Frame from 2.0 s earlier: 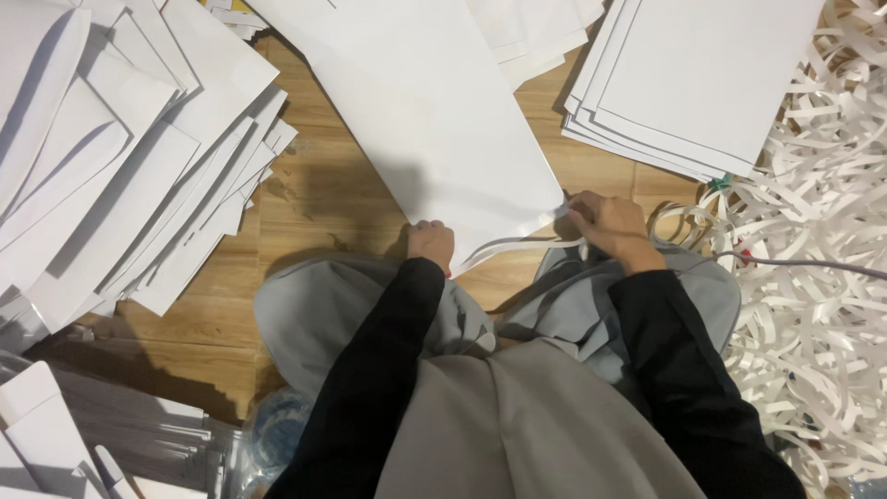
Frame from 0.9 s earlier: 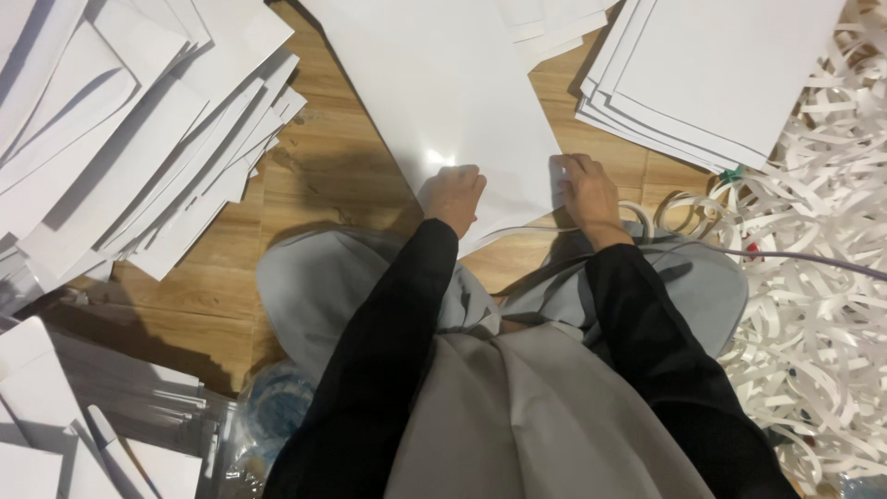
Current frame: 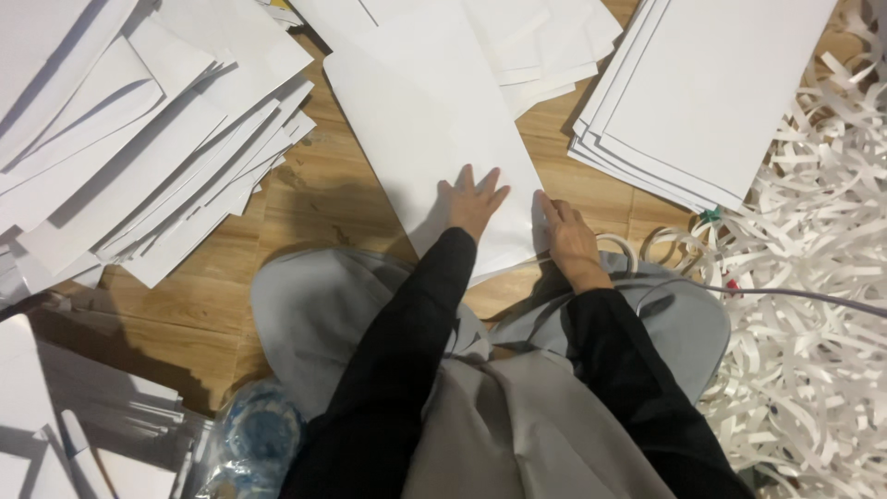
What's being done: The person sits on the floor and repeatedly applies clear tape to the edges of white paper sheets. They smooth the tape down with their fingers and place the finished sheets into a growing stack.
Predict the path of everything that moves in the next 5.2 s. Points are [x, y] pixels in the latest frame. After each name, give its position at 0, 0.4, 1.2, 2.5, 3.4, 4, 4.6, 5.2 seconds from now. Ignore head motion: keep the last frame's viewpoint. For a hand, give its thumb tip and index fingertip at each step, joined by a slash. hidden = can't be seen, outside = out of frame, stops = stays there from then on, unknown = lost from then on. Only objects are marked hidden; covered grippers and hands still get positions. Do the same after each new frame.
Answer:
roll of tape: [610, 258] [610, 248] [595, 248] [601, 253] [600, 257] [602, 259] [597, 268] [605, 258]
left hand: [461, 230]/[502, 191] [469, 205]/[512, 167] [468, 201]/[513, 161] [468, 207]/[515, 162] [467, 204]/[514, 161] [467, 207]/[515, 163] [447, 272]/[466, 221] [436, 252]/[468, 222]
right hand: [550, 231]/[543, 194] [549, 222]/[541, 181] [554, 203]/[537, 177] [591, 229]/[570, 205] [563, 227]/[577, 222] [576, 211]/[583, 209] [586, 259]/[573, 238] [576, 250]/[584, 243]

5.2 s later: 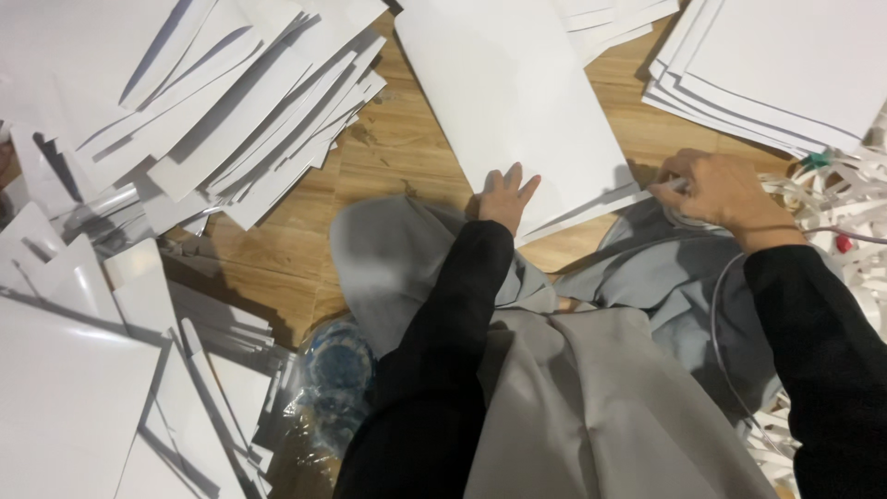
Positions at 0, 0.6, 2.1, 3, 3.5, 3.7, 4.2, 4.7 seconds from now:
left hand: [502, 206]/[536, 175] [501, 209]/[536, 175] [504, 213]/[538, 176] [496, 210]/[535, 174] [512, 214]/[538, 179] [579, 216]/[598, 189] [604, 214]/[617, 189] [614, 212]/[623, 187]
right hand: [656, 192]/[665, 188] [648, 189]/[659, 185] [637, 188]/[646, 186] [636, 184]/[643, 185] [640, 185]/[642, 180] [639, 184]/[644, 181] [648, 182]/[647, 181] [660, 169]/[656, 164]

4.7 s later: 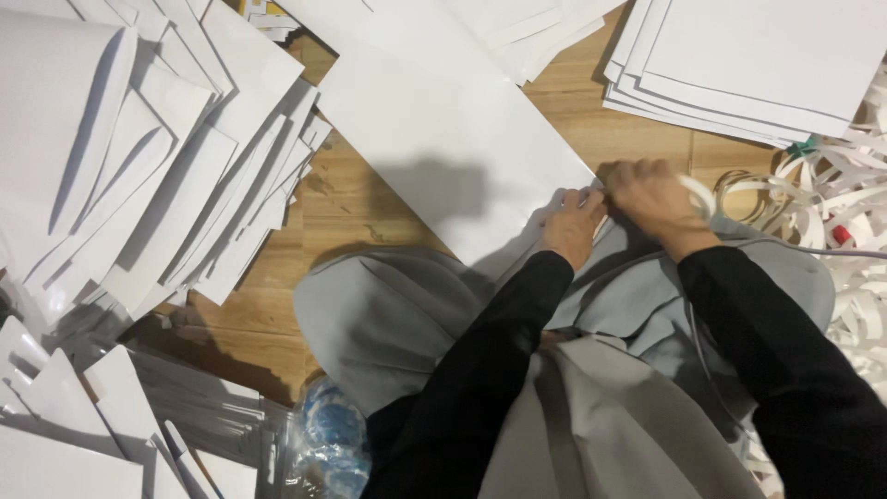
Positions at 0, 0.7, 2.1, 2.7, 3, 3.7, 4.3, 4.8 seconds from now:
folded glossy white paper sheet: [450, 143] [460, 154] [469, 133] [470, 120] [471, 109] [468, 93] [470, 132] [478, 90]
roll of tape: [682, 202] [736, 150] [716, 163] stops
left hand: [589, 233]/[595, 205] [488, 219]/[454, 187] [520, 231]/[517, 185] [521, 237]/[501, 177] [520, 238]/[499, 174] [521, 235]/[497, 167] [486, 220]/[438, 174] [351, 184]/[377, 145]
right hand: [629, 185]/[624, 179] [643, 145]/[701, 94] [539, 249]/[540, 222] [554, 193]/[563, 184] [548, 155]/[561, 150] [541, 124]/[563, 125] [544, 260]/[557, 252] [571, 231]/[621, 199]

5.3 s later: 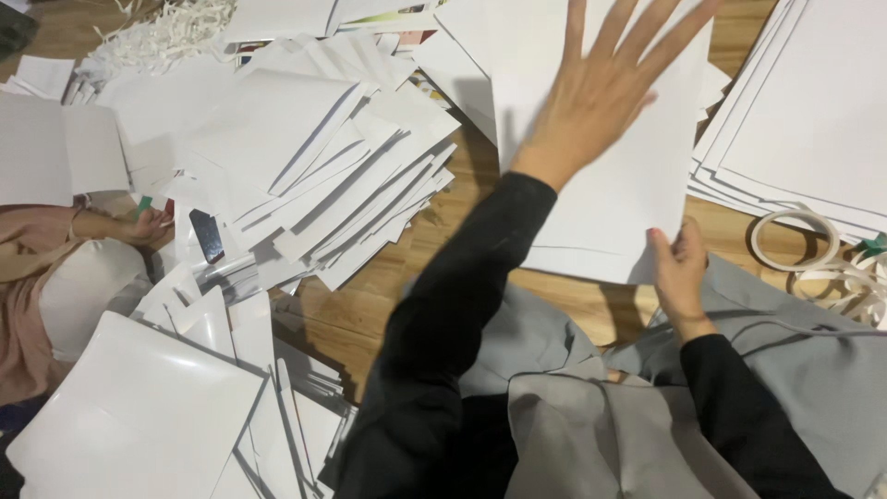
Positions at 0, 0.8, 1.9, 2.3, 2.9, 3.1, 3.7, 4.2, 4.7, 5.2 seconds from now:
folded glossy white paper sheet: [603, 125] [567, 179] [567, 174] [568, 178] [565, 189] [566, 195] [577, 198] [620, 180] [610, 198] [616, 168]
left hand: [643, 93]/[695, 16] [590, 278]/[601, 217] [578, 271]/[599, 210] [595, 278]/[599, 211] [541, 248]/[505, 219] [512, 248]/[483, 233] [456, 160]/[505, 152] [663, 99]/[743, 144] [562, 252]/[543, 253] [577, 262]/[578, 246]
right hand: [656, 231]/[660, 224] [618, 265]/[627, 262] [626, 160]/[642, 165] [615, 204]/[643, 214] [623, 313]/[633, 314] [621, 313]/[631, 316] [692, 287]/[795, 292] [681, 285]/[674, 289] [658, 295]/[661, 291] [665, 296]/[648, 297]

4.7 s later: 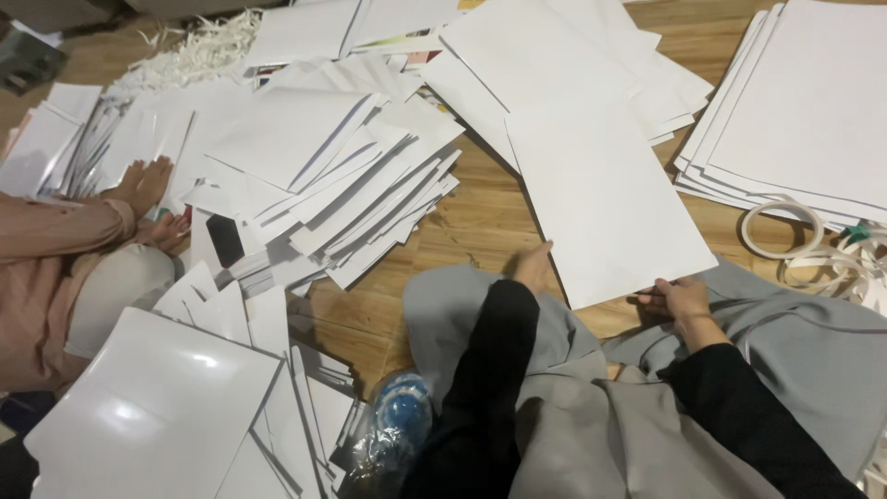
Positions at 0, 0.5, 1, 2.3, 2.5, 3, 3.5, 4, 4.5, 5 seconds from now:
folded glossy white paper sheet: [604, 194] [607, 164] [450, 90] [584, 149] [574, 162] [570, 165] [567, 158] [570, 171] [515, 138] [516, 137]
folded glossy white paper sheet: [291, 139] [291, 139] [291, 139] [291, 139] [291, 139] [291, 139] [285, 141] [422, 100] [602, 199] [605, 200]
left hand: [560, 243]/[543, 247] [575, 251]/[576, 237] [423, 162]/[404, 152] [549, 213]/[548, 197] [540, 235]/[532, 229] [278, 144]/[246, 162] [290, 178]/[272, 187] [348, 123]/[322, 126] [497, 201]/[485, 193] [376, 165]/[344, 151]
right hand: [653, 284]/[656, 281] [660, 287]/[645, 288] [643, 287]/[631, 285] [640, 274]/[643, 267] [648, 264]/[656, 266] [655, 263]/[653, 270] [646, 262]/[649, 263] [643, 267]/[646, 266] [691, 255]/[669, 269] [665, 258]/[667, 275]

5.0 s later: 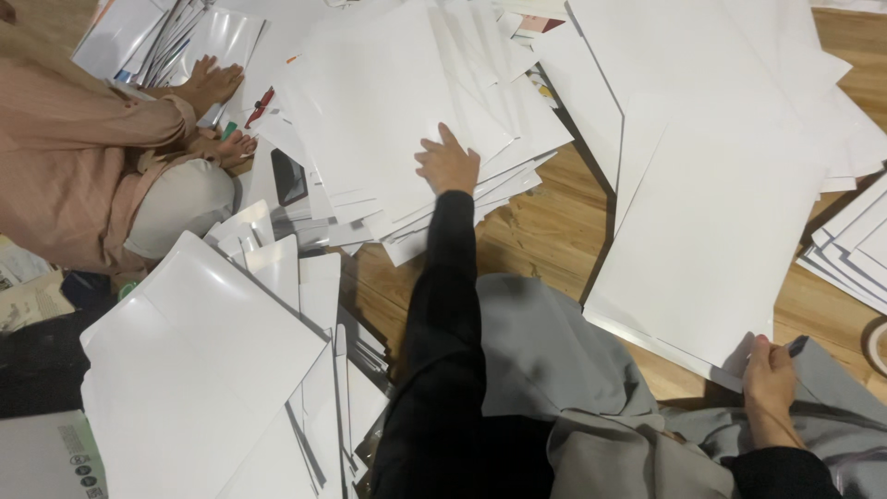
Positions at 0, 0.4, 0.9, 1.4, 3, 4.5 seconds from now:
folded glossy white paper sheet: [640, 159] [639, 160] [640, 164] [640, 159] [640, 159] [739, 82]
folded glossy white paper sheet: [710, 247] [708, 247] [712, 244] [712, 247] [712, 247] [767, 222]
folded glossy white paper sheet: [377, 100] [377, 100] [377, 100] [396, 94] [399, 115] [407, 116]
left hand: [469, 149]/[437, 124] [465, 163]/[442, 137] [476, 163]/[440, 146] [397, 105]/[396, 95] [461, 167]/[440, 118] [646, 288]/[647, 271]
right hand: [764, 338]/[756, 353] [749, 339]/[755, 345] [747, 342]/[757, 345] [769, 338]/[783, 332] [810, 312]/[838, 295] [738, 339]/[787, 324]

